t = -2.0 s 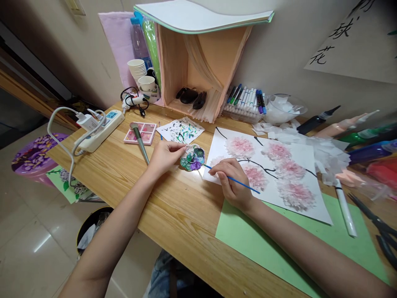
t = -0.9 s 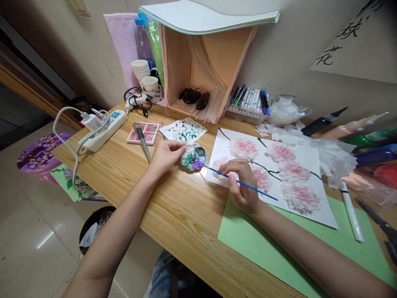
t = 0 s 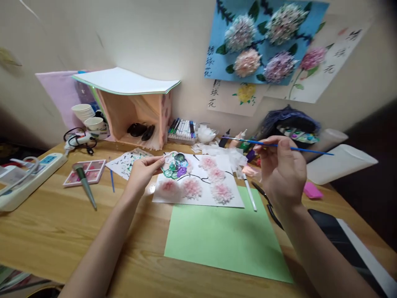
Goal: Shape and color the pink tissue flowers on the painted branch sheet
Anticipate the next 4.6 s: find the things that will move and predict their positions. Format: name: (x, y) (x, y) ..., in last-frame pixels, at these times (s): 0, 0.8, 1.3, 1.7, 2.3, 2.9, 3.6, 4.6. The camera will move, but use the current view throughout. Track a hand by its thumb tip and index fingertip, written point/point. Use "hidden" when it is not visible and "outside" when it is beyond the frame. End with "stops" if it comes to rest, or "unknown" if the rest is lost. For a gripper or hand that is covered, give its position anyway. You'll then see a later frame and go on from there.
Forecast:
small flower-shaped paint palette: (176, 166) (169, 169) (166, 172) (168, 174) (170, 175) (170, 175) (169, 175) (171, 177)
long blue paintbrush: (279, 146) (258, 141) (222, 177) (219, 174) (221, 175) (217, 180) (217, 181) (219, 186)
left hand: (171, 159)/(167, 158) (162, 164)/(159, 163) (160, 165)/(158, 164) (162, 168)/(161, 166) (163, 169)/(162, 168) stops
right hand: (286, 138)/(269, 144) (257, 132)/(248, 139) (215, 174)/(211, 183) (214, 170)/(210, 178) (216, 173)/(211, 180) (211, 178)/(208, 184) (211, 178)/(208, 184) (213, 185)/(205, 186)

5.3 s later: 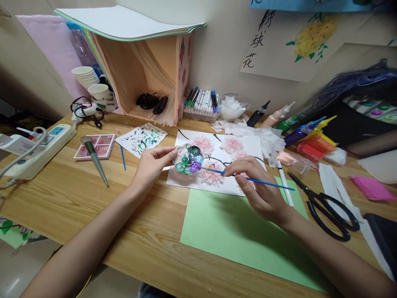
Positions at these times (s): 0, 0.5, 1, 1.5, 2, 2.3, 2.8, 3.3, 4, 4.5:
long blue paintbrush: (247, 178) (253, 176) (253, 170) (259, 169) (257, 176) (256, 175) (266, 173) (256, 185) (252, 181) (258, 185)
right hand: (238, 177)/(227, 178) (245, 175)/(233, 175) (248, 168)/(232, 168) (253, 167)/(236, 166) (246, 174)/(232, 173) (245, 173)/(232, 173) (258, 171)/(249, 169) (240, 181)/(234, 179) (239, 178)/(233, 176) (242, 182)/(236, 179)

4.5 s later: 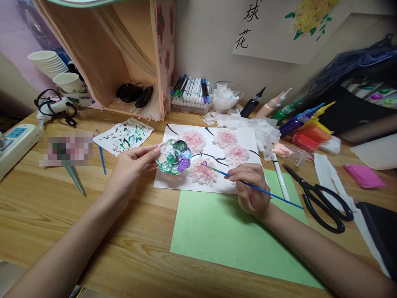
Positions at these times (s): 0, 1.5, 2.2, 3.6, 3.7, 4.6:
long blue paintbrush: (253, 186) (251, 193) (249, 192) (248, 182) (255, 183) (249, 172)
right hand: (235, 182)/(229, 180) (242, 191)/(229, 182) (241, 189)/(229, 183) (238, 180)/(228, 176) (245, 179)/(234, 175) (239, 171)/(231, 167)

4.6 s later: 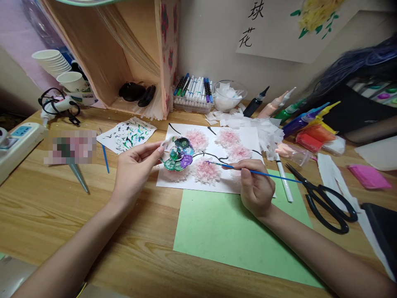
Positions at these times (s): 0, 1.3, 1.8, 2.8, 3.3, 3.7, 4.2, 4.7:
long blue paintbrush: (253, 171) (239, 198) (239, 194) (256, 179) (252, 179) (255, 179) (253, 180) (258, 182)
right hand: (243, 170)/(234, 167) (231, 197)/(218, 190) (232, 192)/(220, 185) (245, 176)/(234, 171) (241, 177)/(230, 172) (244, 176)/(233, 171) (241, 177)/(231, 173) (248, 179)/(237, 174)

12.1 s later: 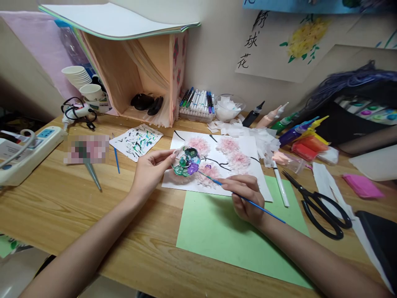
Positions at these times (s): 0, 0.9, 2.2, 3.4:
long blue paintbrush: (241, 196) (256, 184) (254, 180) (252, 186)
right hand: (234, 193)/(222, 187) (237, 178)/(233, 176) (236, 176)/(231, 173) (232, 179)/(229, 177)

